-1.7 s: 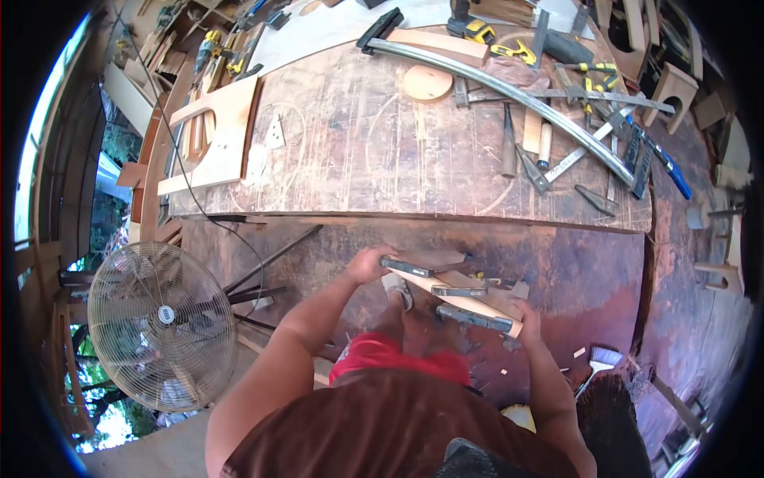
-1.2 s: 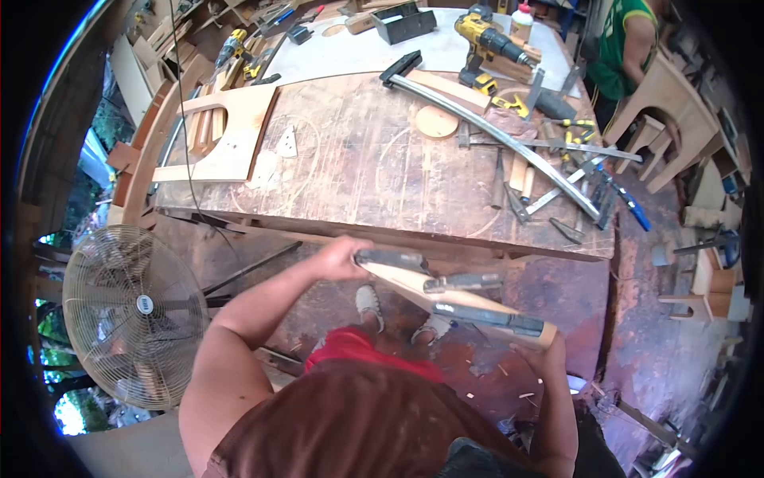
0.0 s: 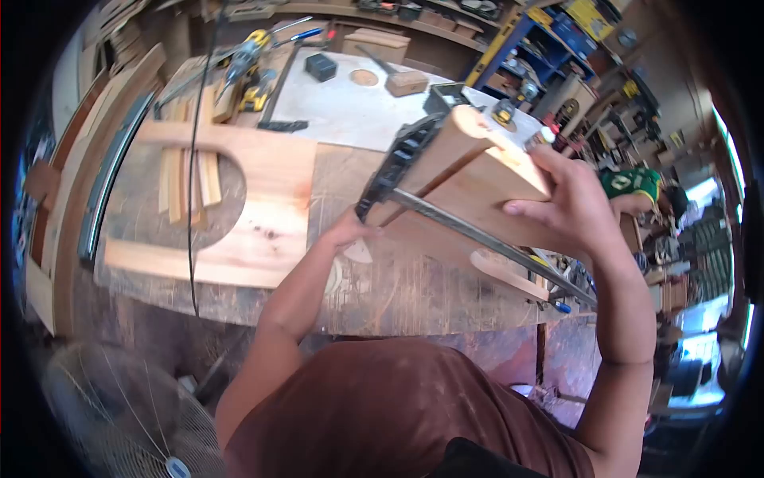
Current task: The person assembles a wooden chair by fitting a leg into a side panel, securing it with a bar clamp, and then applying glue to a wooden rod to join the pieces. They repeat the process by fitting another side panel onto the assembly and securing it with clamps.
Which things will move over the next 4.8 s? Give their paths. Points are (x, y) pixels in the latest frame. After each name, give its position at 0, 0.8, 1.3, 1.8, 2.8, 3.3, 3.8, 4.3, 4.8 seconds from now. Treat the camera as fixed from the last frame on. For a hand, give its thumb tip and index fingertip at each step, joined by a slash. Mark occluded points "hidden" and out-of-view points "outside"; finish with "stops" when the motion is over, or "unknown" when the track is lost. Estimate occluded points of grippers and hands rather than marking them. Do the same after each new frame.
arched wooden side panel with rod and yellow-handled clamp: (472, 203) (529, 231) (572, 254) (570, 266) (565, 273) (560, 264) (539, 248) (532, 231) (571, 258)
long bar clamp with blue handle: (489, 243) (508, 247) (539, 274) (553, 294) (539, 291) (523, 277) (499, 261) (488, 247) (532, 277)
long bar clamp with blue handle: hidden (592, 286) (598, 290) (587, 332) (591, 335) (594, 339) (586, 336) (585, 334) (593, 336)
left hand: (382, 231)/(382, 205) (440, 168)/(432, 103) (487, 142)/(446, 126) (466, 124)/(426, 119) (429, 112)/(398, 122) (418, 103)/(410, 115) (368, 81)/(378, 88) (439, 148)/(434, 108) (444, 147)/(428, 120)
right hand: (512, 206)/(529, 168) (498, 199)/(513, 173) (623, 305)/(628, 291) (617, 315)/(617, 305) (621, 314)/(623, 308) (615, 317)/(614, 309) (618, 309)/(621, 301) (624, 299)/(625, 291) (620, 311)/(621, 302)

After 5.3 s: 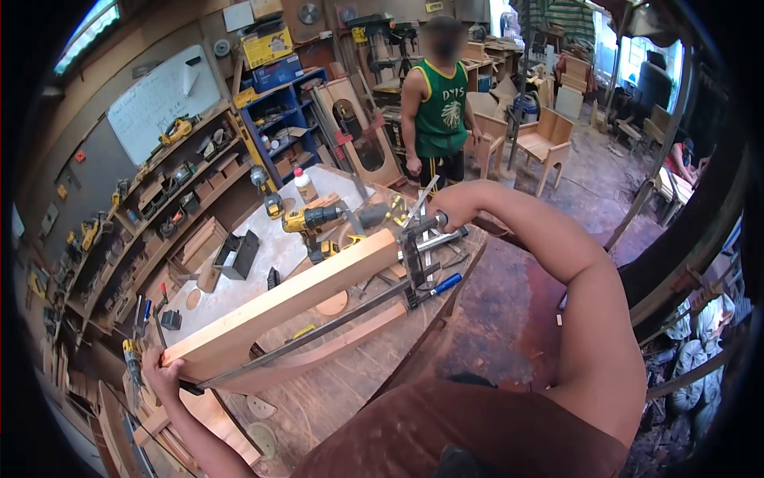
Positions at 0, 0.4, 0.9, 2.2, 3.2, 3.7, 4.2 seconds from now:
arched wooden side panel with rod and yellow-handled clamp: (286, 308) (281, 309) (280, 305) (283, 318) (289, 320) (270, 326) (264, 318)
long bar clamp with blue handle: (316, 332) (318, 331) (318, 331) (311, 336) (318, 339) (332, 348) (351, 375)
long bar clamp with blue handle: (430, 290) (431, 291) (429, 293) (417, 296) (430, 297) (348, 321) (344, 317)
left hand: (185, 356)/(161, 351) (175, 357)/(160, 353) (171, 359)/(151, 346) (171, 364)/(149, 354) (171, 369)/(147, 358) (170, 361)/(147, 354) (166, 353)/(151, 349)
right hand: (451, 223)/(441, 217) (443, 212)/(432, 203) (445, 216)/(435, 205) (441, 220)/(432, 211) (444, 234)/(435, 223) (449, 239)/(440, 224) (465, 288)/(460, 277)

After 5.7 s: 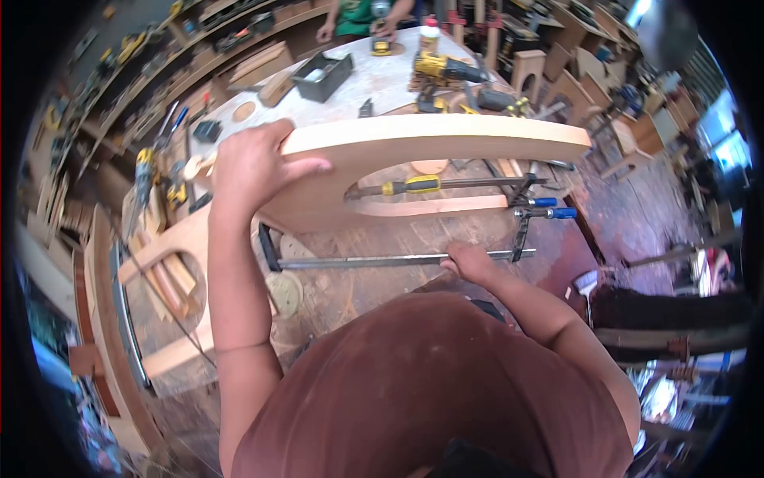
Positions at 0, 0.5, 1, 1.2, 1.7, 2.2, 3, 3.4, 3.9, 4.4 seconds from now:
arched wooden side panel with rod and yellow-handled clamp: (382, 149) (414, 137) (426, 127) (418, 134) (437, 171) (436, 186) (351, 170) (354, 176) (341, 147) (346, 213)
long bar clamp with blue handle: (400, 259) (458, 287) (564, 255) (585, 222) (525, 145) (466, 142) (460, 143) stops
long bar clamp with blue handle: (466, 183) (469, 172) (463, 174) (466, 177) (552, 192) (562, 200) (473, 188) (468, 191) (441, 185) (438, 209)
left hand: (331, 166)/(282, 148) (330, 151)/(281, 132) (328, 138)/(282, 117) (326, 144)/(289, 119) (346, 189)/(287, 156) (341, 212)/(286, 178) (257, 186)/(229, 148) (223, 212)/(217, 182) (243, 168)/(242, 164) (261, 177)/(265, 192)
right hand: (443, 261)/(453, 251) (514, 292)/(536, 280) (624, 264)/(637, 253) (635, 237)/(647, 233) (567, 159)/(576, 155) (497, 128)/(507, 125) (530, 172)/(539, 164) (531, 183)/(529, 180) (518, 173)/(518, 182) (561, 197)/(566, 204)

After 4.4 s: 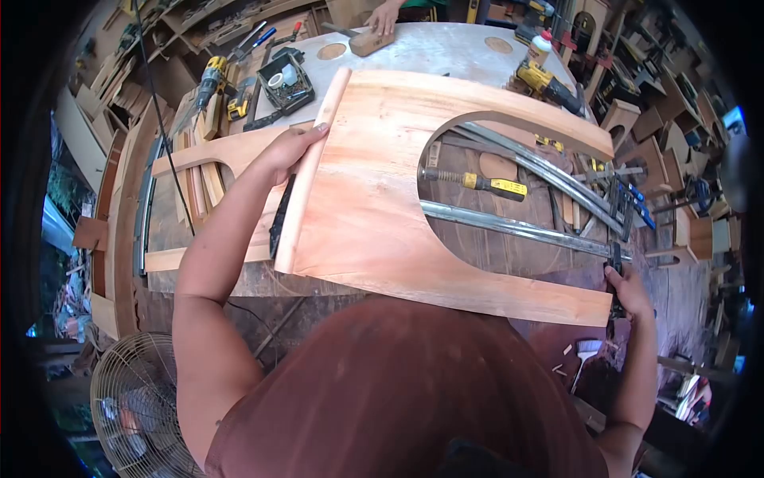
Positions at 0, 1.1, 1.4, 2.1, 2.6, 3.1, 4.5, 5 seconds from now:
arched wooden side panel with rod and yellow-handled clamp: (400, 191) (403, 242) (377, 242) (395, 175) (424, 187) (491, 151) (533, 153) (527, 147)
long bar clamp with blue handle: (489, 222) (585, 302) (635, 331) (450, 203) (461, 197) (473, 189) (525, 192) (523, 190)
left hand: (327, 123)/(326, 138) (241, 176)/(257, 158) (258, 279)/(252, 211) (272, 172)/(257, 132) (266, 180)/(267, 131) (278, 113)/(281, 86) (270, 49)/(278, 64) (266, 53)/(275, 57)
right hand: (608, 265)/(609, 273) (589, 320)/(591, 320) (604, 304)/(603, 313) (642, 228)/(642, 247) (674, 229)/(665, 233) (664, 222)/(667, 223) (675, 209)/(679, 206) (666, 232)/(657, 221)

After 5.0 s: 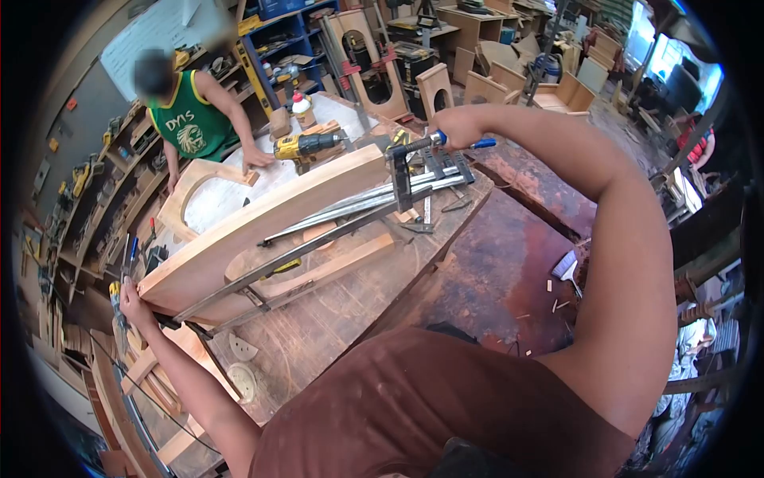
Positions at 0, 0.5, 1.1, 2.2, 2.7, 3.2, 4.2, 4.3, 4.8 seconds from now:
arched wooden side panel with rod and yellow-handled clamp: (269, 227) (258, 230) (244, 242) (258, 234) (258, 236) (260, 232) (235, 251) (234, 250) (226, 256)
long bar clamp with blue handle: (298, 251) (289, 255) (285, 259) (287, 259) (286, 262) (286, 261) (276, 264) stops
right hand: (451, 148)/(438, 150) (447, 137)/(437, 127) (444, 143)/(437, 134) (434, 137)/(430, 124) (441, 141)/(436, 133) (441, 137)/(430, 123) (434, 139)/(425, 127) (434, 143)/(426, 133) (423, 147)/(411, 135)

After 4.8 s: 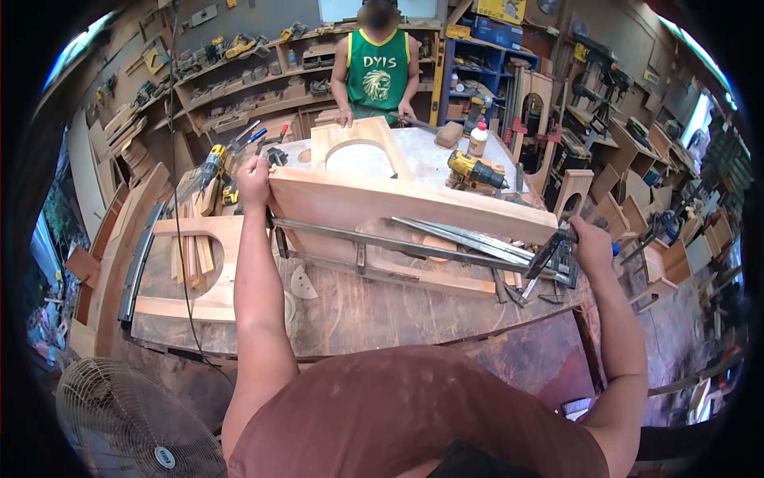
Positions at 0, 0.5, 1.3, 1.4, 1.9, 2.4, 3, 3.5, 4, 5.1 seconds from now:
arched wooden side panel with rod and yellow-handled clamp: (388, 209) (387, 213) (414, 220) (403, 219) (372, 218) (369, 209) (391, 217) (421, 222) (424, 220) (428, 221)
long bar clamp with blue handle: (406, 246) (401, 251) (422, 257) (420, 258) (391, 255) (399, 300) (406, 320) (402, 319) (399, 338) (532, 267)
left hand: (265, 152)/(267, 165) (259, 157)/(263, 171) (256, 158)/(262, 169) (255, 160)/(260, 163) (256, 181)/(258, 173) (260, 169)/(261, 179) (297, 164)/(287, 169) (339, 187)/(329, 182) (342, 185)/(326, 183) (341, 170)/(324, 174)
right hand: (575, 239)/(574, 225) (566, 254)/(568, 241) (544, 251)/(557, 242) (543, 251)/(556, 240) (543, 253)/(550, 237) (524, 280)/(541, 273) (509, 319)/(520, 315) (422, 330)/(429, 319) (417, 346)/(426, 341) (539, 278)/(546, 274)

